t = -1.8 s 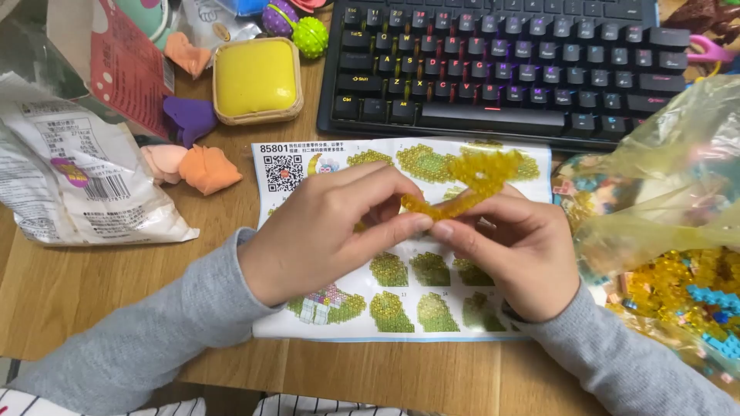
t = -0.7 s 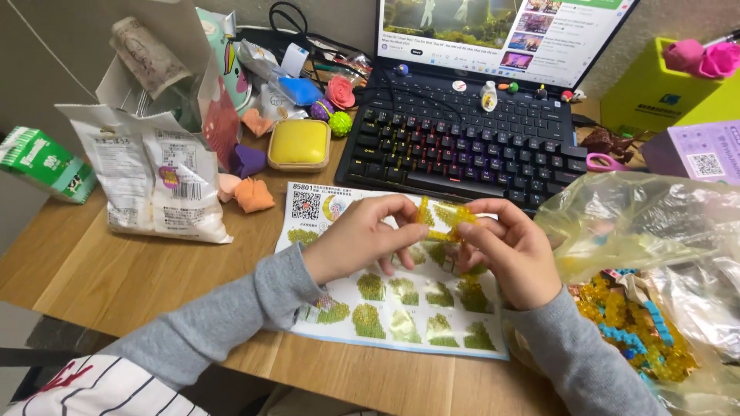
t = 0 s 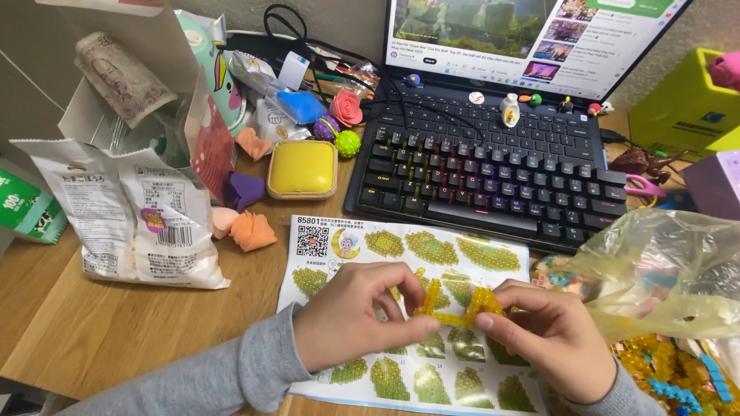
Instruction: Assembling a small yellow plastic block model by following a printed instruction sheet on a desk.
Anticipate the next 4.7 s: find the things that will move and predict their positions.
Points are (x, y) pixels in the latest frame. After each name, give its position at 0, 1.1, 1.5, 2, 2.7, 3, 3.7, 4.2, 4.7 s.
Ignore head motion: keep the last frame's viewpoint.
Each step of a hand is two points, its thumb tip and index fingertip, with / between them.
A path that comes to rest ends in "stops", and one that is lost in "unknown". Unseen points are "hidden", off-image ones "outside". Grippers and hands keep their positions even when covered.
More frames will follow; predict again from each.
U-shaped yellow block assembly: (457, 310) (441, 332) (437, 333) (443, 336) (455, 339) (452, 338) (437, 341) (442, 344) (445, 341)
left hand: (435, 327)/(419, 312) (431, 355)/(432, 305) (408, 352)/(410, 297) (415, 353)/(411, 311) (421, 374)/(436, 347) (413, 409)/(429, 349) (414, 362)/(408, 304) (415, 352)/(409, 312) (366, 328)/(368, 278)
right hand: (478, 320)/(473, 322) (510, 293)/(500, 277) (509, 322)/(500, 303) (460, 355)/(458, 314) (460, 359)/(462, 313) (460, 366)/(453, 338) (456, 354)/(455, 314) (455, 363)/(463, 316) (505, 362)/(509, 287)

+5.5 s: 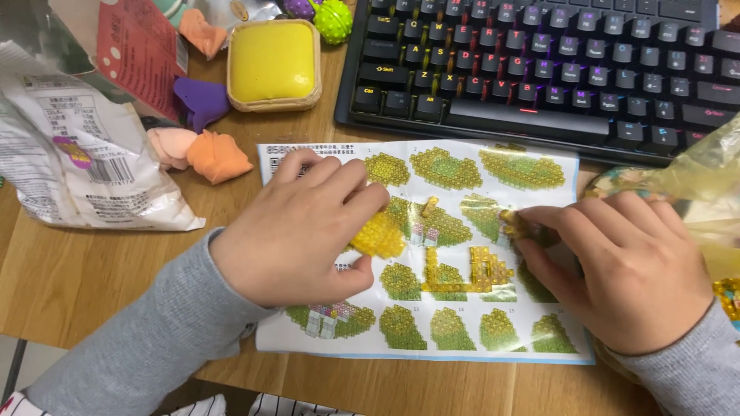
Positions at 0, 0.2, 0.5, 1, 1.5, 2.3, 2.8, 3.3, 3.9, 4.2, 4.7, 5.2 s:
oval yellow block plate: (376, 236) (384, 246) (397, 257) (390, 252) (362, 243) stops
left hand: (368, 262)/(373, 208) (369, 268)/(383, 217) (377, 294)/(390, 226) (365, 282)/(381, 228) (342, 211)/(353, 174) (338, 182)/(368, 165) (339, 184)/(368, 165) (339, 183)/(369, 165) (342, 171)/(359, 181) (345, 174)/(362, 183) (346, 174)/(368, 183) (393, 222)/(425, 190)
right hand: (515, 229)/(530, 220) (519, 248)/(523, 205) (519, 266)/(488, 223) (511, 267)/(486, 220) (509, 267)/(487, 218) (508, 267)/(487, 220) (512, 266)/(489, 219) (517, 262)/(490, 217) (519, 262)/(489, 218) (519, 263)/(489, 219) stops

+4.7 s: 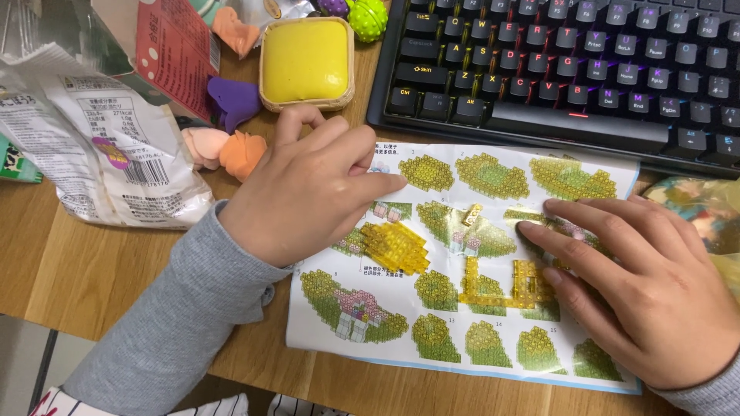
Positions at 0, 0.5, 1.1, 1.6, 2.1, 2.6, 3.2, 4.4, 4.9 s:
small translucent yellow brick: (472, 215) (472, 215) (472, 215) (472, 215) (464, 218) (456, 222) (518, 255) (500, 240) (490, 224)
left hand: (377, 176)/(400, 186) (426, 227)/(460, 195) (425, 206)/(457, 189) (416, 209)/(448, 191) (454, 235)/(469, 219) (455, 230)/(466, 215) (493, 266)/(503, 216) (493, 248)/(502, 231) (479, 229)/(486, 213)
right hand: (559, 276)/(530, 225) (558, 280)/(529, 229) (554, 287)/(525, 237) (575, 271)/(535, 231) (560, 265)/(545, 234) (573, 244)/(563, 220) (544, 278)/(529, 225) (564, 261)/(575, 228) (567, 254)/(584, 227)

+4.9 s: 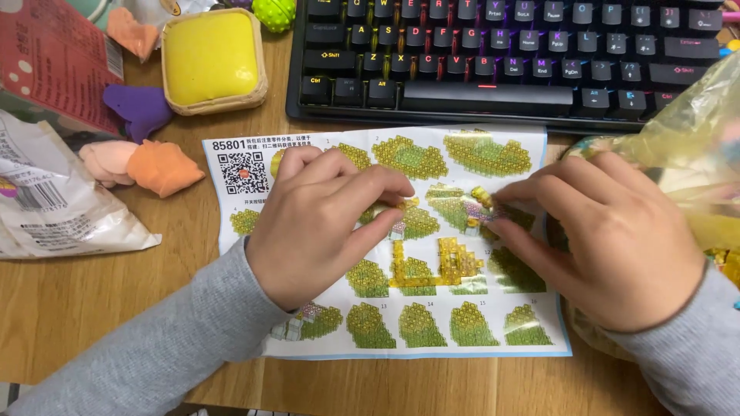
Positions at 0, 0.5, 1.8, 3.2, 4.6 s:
small translucent yellow brick: (481, 198) (460, 228) (443, 261) (442, 241) (436, 265)
left hand: (402, 209)/(404, 193) (432, 236)/(435, 201) (429, 251)/(423, 255) (398, 288)/(381, 243) (421, 258)/(412, 259)
right hand: (491, 224)/(504, 195) (487, 233)/(466, 214) (462, 265)/(463, 244) (454, 253)/(459, 242) (457, 278)/(460, 254)

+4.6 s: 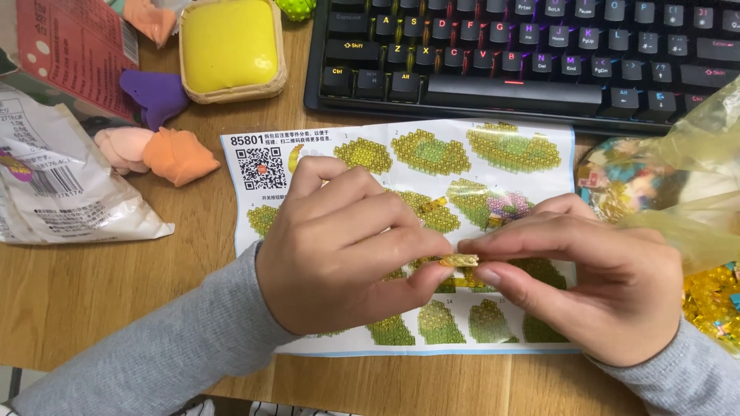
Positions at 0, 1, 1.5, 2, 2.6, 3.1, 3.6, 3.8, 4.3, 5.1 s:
small translucent yellow brick: (460, 261) (465, 270) (467, 274) (467, 277) (464, 279) (458, 284) (471, 290) (475, 294) (473, 292) (501, 199)
left hand: (450, 253)/(437, 254) (441, 249)/(429, 268) (451, 259)/(436, 270) (444, 257)/(438, 268) (444, 258)/(434, 270) (445, 263)/(439, 275) (445, 267)/(430, 286) (421, 274)/(449, 297) (460, 272)/(449, 277) (433, 218)/(420, 191)
right hand: (480, 275)/(484, 251) (475, 268)/(486, 265) (471, 276)/(478, 257) (475, 281)/(480, 265) (471, 283)/(480, 269) (468, 288)/(474, 272) (474, 289)/(477, 278) (469, 302)/(478, 278) (479, 304)/(485, 283) (509, 204)/(514, 194)

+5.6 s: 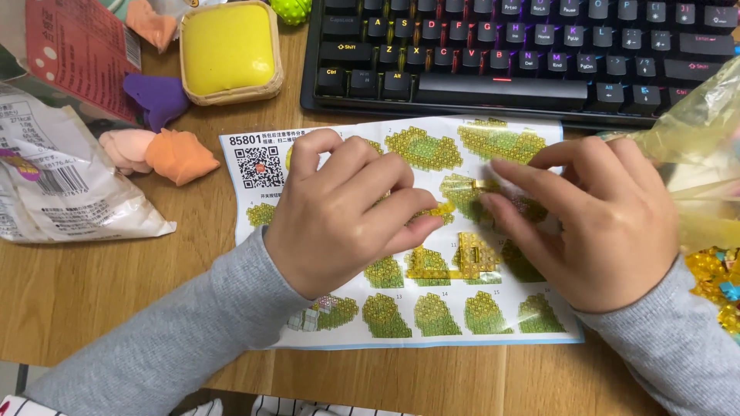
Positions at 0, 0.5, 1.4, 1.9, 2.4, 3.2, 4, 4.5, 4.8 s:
small translucent yellow brick: (441, 210) (457, 235) (461, 256) (462, 258) (465, 255) hidden (473, 246) (463, 251) (464, 252)
left hand: (450, 206)/(416, 204) (462, 229)/(441, 223) (451, 269)/(442, 239) (456, 275)/(445, 238) (453, 268)/(445, 238) (373, 220)/(348, 214) (466, 240)/(481, 223) (464, 246)/(460, 239) (464, 254)/(454, 246)
right hand: (487, 191)/(500, 160) (471, 238)/(470, 217) (478, 261)/(481, 236) (480, 263)/(478, 238) (476, 266)/(480, 236) (524, 226)/(518, 202) (493, 261)/(487, 234) (509, 237)/(480, 232) (537, 211)/(500, 235)

